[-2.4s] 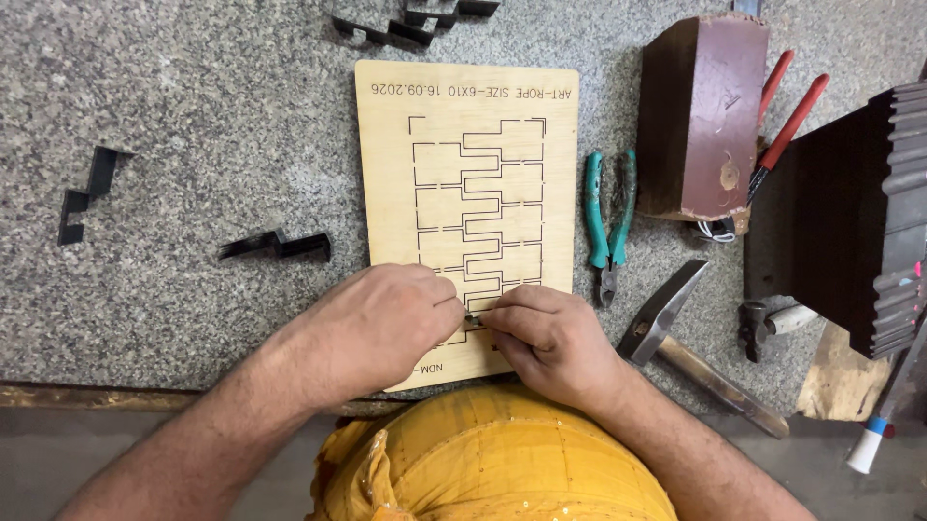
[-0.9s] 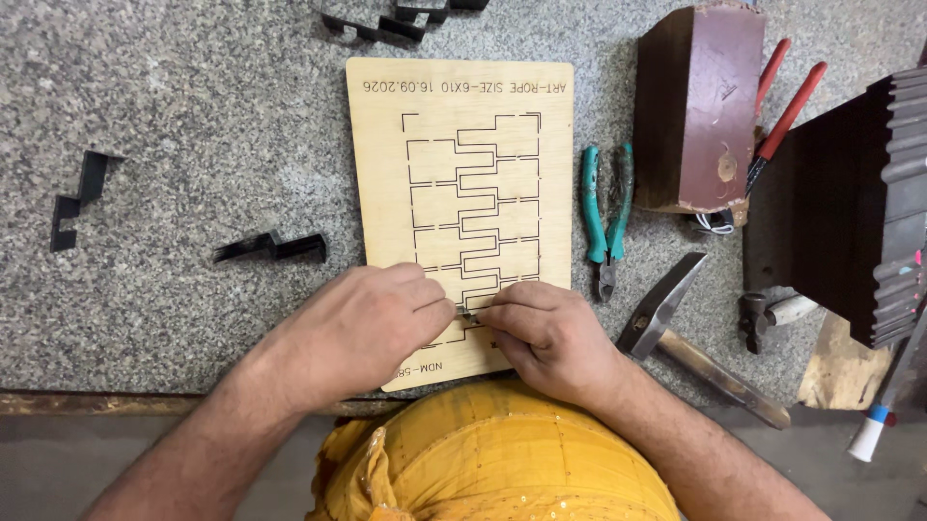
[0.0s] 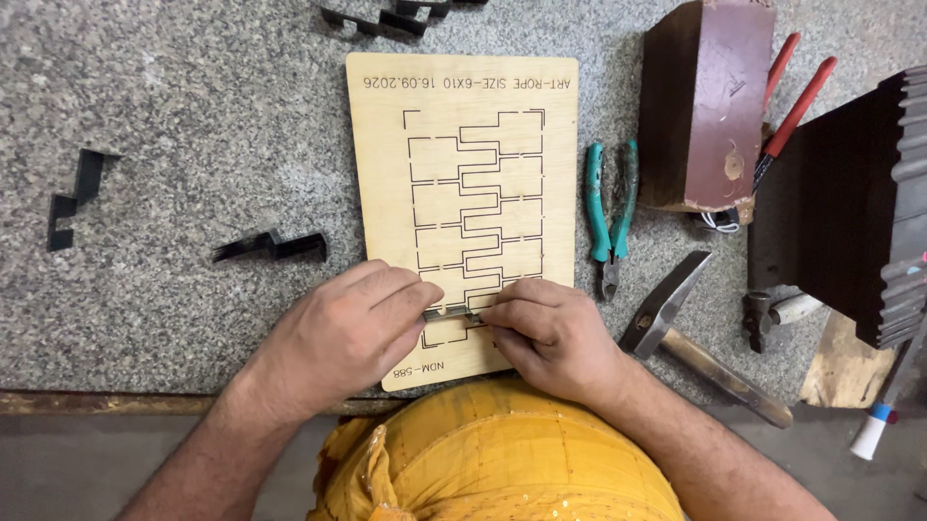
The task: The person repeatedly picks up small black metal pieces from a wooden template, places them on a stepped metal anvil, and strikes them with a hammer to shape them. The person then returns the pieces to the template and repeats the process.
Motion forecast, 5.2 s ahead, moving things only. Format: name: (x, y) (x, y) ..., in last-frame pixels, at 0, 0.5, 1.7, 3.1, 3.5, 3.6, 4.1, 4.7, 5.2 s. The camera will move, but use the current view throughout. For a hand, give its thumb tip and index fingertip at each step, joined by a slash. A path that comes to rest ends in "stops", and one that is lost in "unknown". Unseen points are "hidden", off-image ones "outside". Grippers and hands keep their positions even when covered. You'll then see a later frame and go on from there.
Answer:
small bent black metal strip: (453, 313) (524, 303) (838, 235) (815, 230) (832, 229) (846, 234) (590, 319) (513, 338) (470, 333)
wooden-handled hammer with tapered steel head: (692, 355) (692, 355) (878, 428) (901, 295) (926, 315) outside (684, 376) (697, 352) (697, 352)
left hand: (420, 329)/(431, 294) (535, 388)/(526, 330) (808, 242)/(806, 232) (804, 243)/(799, 234) (808, 241)/(803, 232) (821, 250)/(815, 237) (591, 337)/(576, 328) (475, 349)/(483, 323) (425, 339)/(447, 328)
right hand: (496, 334)/(486, 318) (536, 349)/(545, 325) (876, 457)/(892, 417) outside outside outside (720, 434)/(715, 379) outside outside

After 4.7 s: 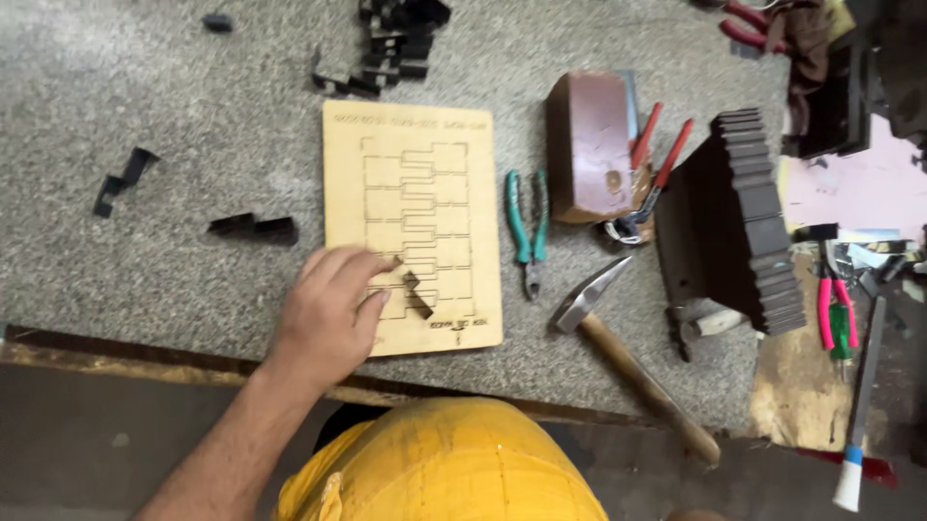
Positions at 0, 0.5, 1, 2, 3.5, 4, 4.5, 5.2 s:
small bent black metal strip: (411, 288) (381, 288) (390, 288) (392, 293) (379, 286) (388, 289) (390, 290) (400, 287)
left hand: (382, 297)/(386, 271) (345, 292)/(362, 282) (357, 286)/(367, 282) (349, 291)/(349, 302) (344, 285)/(364, 274) (335, 292)/(368, 286) (359, 287)/(367, 289) (381, 291)/(391, 274)
right hand: (621, 510)/(635, 461) (561, 495)/(564, 434) (444, 297)/(442, 278) (421, 297)/(415, 289) (411, 308)/(402, 289) (411, 308)/(402, 291) (416, 307)/(401, 287) (421, 309)/(416, 289)

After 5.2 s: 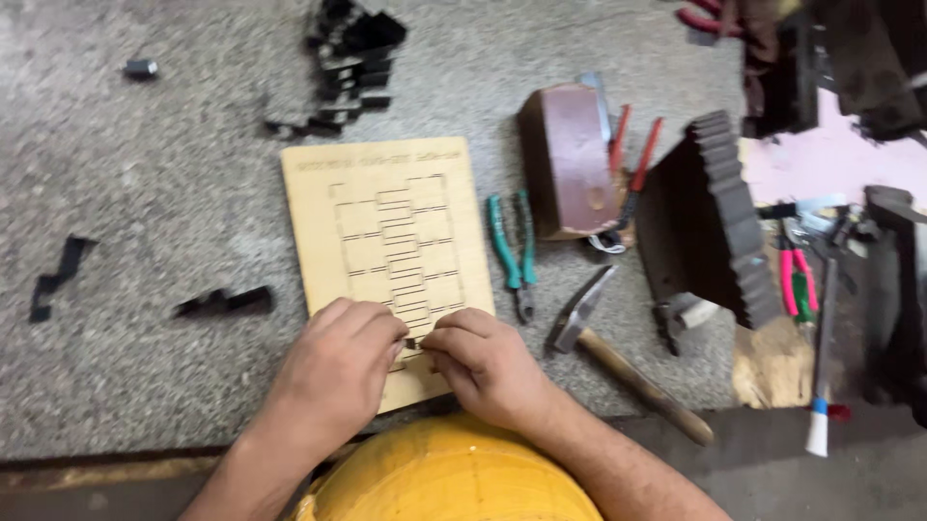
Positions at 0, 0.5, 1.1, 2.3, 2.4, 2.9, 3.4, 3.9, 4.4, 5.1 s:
small bent black metal strip: (410, 343) (528, 359) (586, 323) (733, 316) (733, 314) (730, 315) (727, 312) (731, 317) (730, 315) (611, 318)
wooden-handled hammer with tapered steel head: (616, 363) (610, 377) (618, 366) (771, 406) (758, 396) (786, 421) (753, 399) (787, 422) (772, 403) (674, 405)
left hand: (390, 351)/(399, 332) (535, 379)/(528, 350) (597, 340)/(581, 316) (738, 332)/(726, 305) (738, 333)/(726, 307) (732, 331)/(723, 305) (736, 330)/(724, 307) (735, 329)/(722, 306) (736, 330)/(724, 306) (621, 333)/(602, 303)
right hand: (435, 360)/(428, 342) (589, 391)/(595, 356) (690, 447)/(694, 414) (807, 488)/(849, 437) (799, 486)/(837, 432) (816, 494)/(871, 448) (800, 481)/(832, 433) (803, 483)/(821, 428) (800, 484)/(836, 432) (727, 478)/(739, 430)

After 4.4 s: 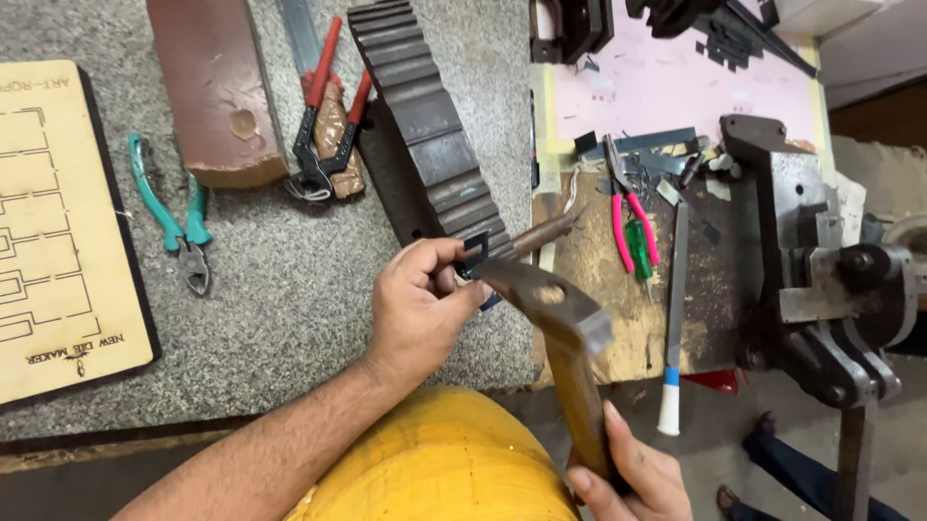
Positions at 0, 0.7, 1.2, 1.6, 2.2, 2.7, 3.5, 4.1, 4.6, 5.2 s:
small bent black metal strip: (475, 265) (272, 280) (1, 356) outside outside outside outside outside outside outside
wooden-handled hammer with tapered steel head: (572, 370) (453, 381) (331, 336) stops
left hand: (483, 284)/(467, 255) (293, 296)/(262, 259) (34, 359)/outside outside outside outside outside outside outside outside
right hand: (575, 467)/(611, 402) (498, 465)/(499, 406) (358, 406)/(340, 358) (94, 397)/(80, 361) (40, 355)/(28, 315) (38, 335)/(49, 323) (42, 336)/(57, 325) (98, 310)/(110, 296) (107, 314)/(124, 296) (105, 310)/(118, 296)

